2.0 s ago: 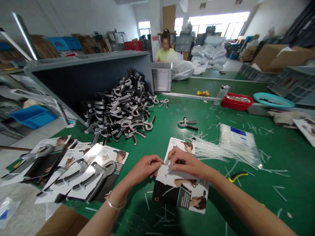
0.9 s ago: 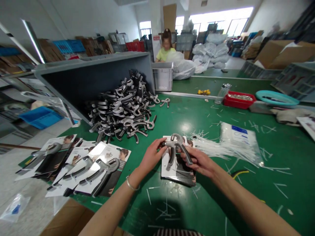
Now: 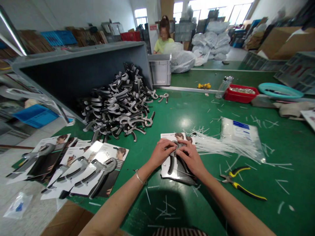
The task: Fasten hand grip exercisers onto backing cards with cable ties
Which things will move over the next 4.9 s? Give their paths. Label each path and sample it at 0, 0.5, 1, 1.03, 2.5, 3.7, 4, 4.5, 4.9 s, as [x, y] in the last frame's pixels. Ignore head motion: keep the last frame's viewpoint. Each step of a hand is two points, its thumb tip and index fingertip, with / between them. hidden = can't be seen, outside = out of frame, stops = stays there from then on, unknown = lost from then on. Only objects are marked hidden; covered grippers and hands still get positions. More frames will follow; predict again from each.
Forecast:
grey and black hand grip exerciser: [175, 157] [175, 157] [175, 157] [174, 157] [168, 157] [173, 153] stops
left hand: [175, 148]/[177, 148] [175, 148]/[177, 148] [175, 148]/[176, 149] [174, 147]/[175, 149] [161, 166]/[161, 166] [171, 164]/[172, 164] [171, 163]/[173, 165] [175, 170]/[171, 163] [159, 161]/[157, 159]
right hand: [177, 151]/[177, 153] [176, 154]/[175, 155] [177, 150]/[176, 152] [177, 150]/[175, 151] [174, 165]/[169, 168] [176, 164]/[178, 166] [174, 163]/[174, 163] [175, 163]/[175, 164] [197, 173]/[195, 167]

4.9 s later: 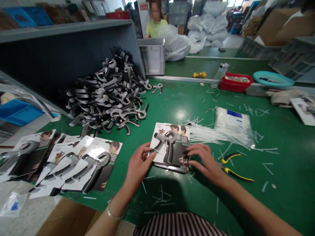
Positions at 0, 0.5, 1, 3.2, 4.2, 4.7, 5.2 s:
grey and black hand grip exerciser: [166, 144] [168, 148] [172, 151] [104, 162] stops
printed backing card: [166, 145] [168, 148] [170, 146] [106, 161] stops
yellow-handled cutting pliers: [227, 166] [226, 157] [192, 165] [203, 168] stops
printed backing card: [185, 142] [185, 142] [185, 142] [185, 142] [146, 156] [139, 150] [141, 150]
white cable tie: hidden hidden hidden hidden [174, 134] [166, 143] [159, 144]
left hand: [154, 152]/[152, 150] [166, 148]/[165, 142] [168, 150]/[165, 141] [98, 161]/[96, 149] [145, 153]/[144, 146] [140, 148]/[145, 146] [149, 145]/[147, 143]
right hand: [192, 161]/[190, 156] [227, 163]/[225, 159] [202, 177]/[189, 168] [227, 163]/[225, 158] [170, 136]/[172, 136] [159, 141]/[158, 142] [155, 145]/[154, 146]

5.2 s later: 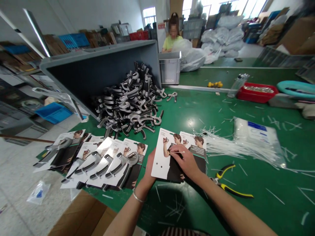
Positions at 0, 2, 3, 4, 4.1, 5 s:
printed backing card: [169, 156] hidden [167, 157] [182, 153] [183, 152] [184, 161]
right hand: [172, 153]/[171, 153] [171, 158]/[169, 155] [171, 159]/[169, 154] [223, 155]/[222, 155] [223, 155]/[223, 154] [209, 146]/[209, 151]

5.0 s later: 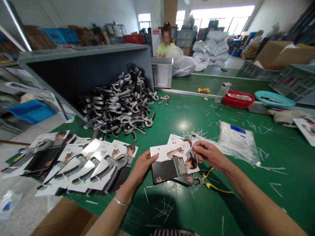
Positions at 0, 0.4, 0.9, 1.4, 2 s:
white cable tie: [193, 151] [182, 134] [167, 147] [165, 145] [160, 150]
left hand: [160, 155]/[160, 150] [160, 155]/[161, 149] [161, 154]/[162, 147] [157, 159]/[157, 160] [158, 159]/[162, 156]
right hand: [195, 147]/[196, 152] [179, 137]/[180, 138] [165, 149]/[164, 149] [166, 147]/[166, 148] [163, 150]/[160, 150]

